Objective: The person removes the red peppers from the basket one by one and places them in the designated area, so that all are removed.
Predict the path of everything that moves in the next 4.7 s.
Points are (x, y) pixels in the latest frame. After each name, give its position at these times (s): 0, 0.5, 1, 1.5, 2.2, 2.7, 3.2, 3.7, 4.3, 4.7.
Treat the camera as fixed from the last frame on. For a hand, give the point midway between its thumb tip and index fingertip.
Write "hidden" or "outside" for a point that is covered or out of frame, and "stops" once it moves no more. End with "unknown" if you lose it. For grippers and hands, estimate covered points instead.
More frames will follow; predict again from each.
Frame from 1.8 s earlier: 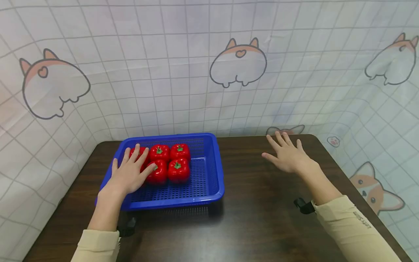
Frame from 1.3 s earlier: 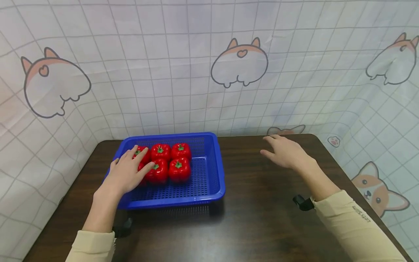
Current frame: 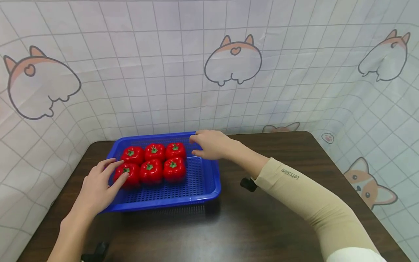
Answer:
red bell pepper: (174, 170) (174, 170) (174, 170) (173, 174) (174, 174) (179, 174) (189, 165) (203, 151) (229, 139) (237, 143)
left hand: (129, 167) (121, 171) (115, 177) (117, 184) stops
right hand: (192, 149) (180, 153) (171, 165) (170, 171) (170, 172) (176, 170) (187, 163) (201, 151) (227, 139) (236, 141)

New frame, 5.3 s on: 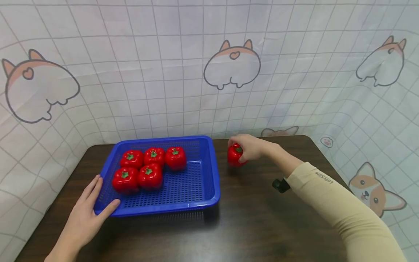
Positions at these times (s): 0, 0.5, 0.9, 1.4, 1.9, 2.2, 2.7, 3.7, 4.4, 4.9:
right hand: (233, 153) (228, 156) (226, 155) (216, 141) (197, 140) (187, 141) (178, 147) (171, 158) stops

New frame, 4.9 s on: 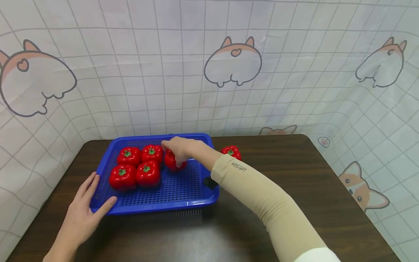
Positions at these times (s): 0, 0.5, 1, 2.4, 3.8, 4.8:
red bell pepper: (175, 159) (183, 151) (190, 143) (244, 134) (253, 157) (250, 157)
right hand: (172, 157) (181, 148) (188, 142) (240, 133) (249, 155) (246, 150)

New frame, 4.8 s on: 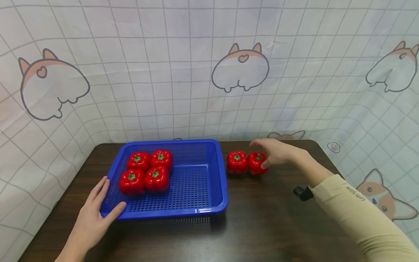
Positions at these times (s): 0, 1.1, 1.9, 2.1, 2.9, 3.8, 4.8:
red bell pepper: (157, 180) (157, 180) (157, 180) (157, 180) (156, 181) (162, 181) (183, 166)
right hand: (253, 155) (204, 145) (168, 164) (162, 169) (154, 181) (162, 183) (181, 166)

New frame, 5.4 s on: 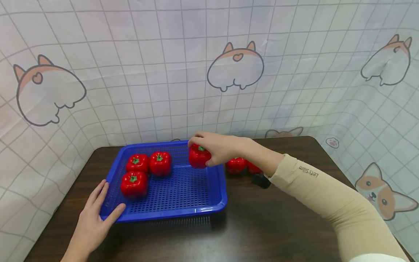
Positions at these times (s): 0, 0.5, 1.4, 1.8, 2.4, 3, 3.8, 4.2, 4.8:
red bell pepper: (200, 155) (218, 145) (263, 139) (275, 140) (279, 154) (276, 160) stops
right hand: (198, 155) (216, 145) (259, 139) (272, 140) (276, 152) (272, 157) (272, 154) (268, 147) (245, 139)

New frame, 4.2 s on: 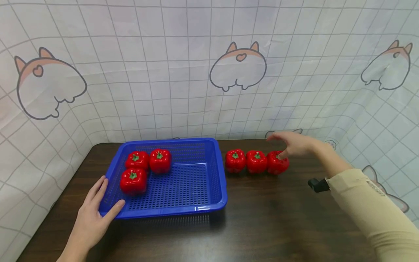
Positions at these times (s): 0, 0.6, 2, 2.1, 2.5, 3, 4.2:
right hand: (269, 148) (246, 139) (187, 145) (184, 145) (173, 150) (163, 155) (160, 163)

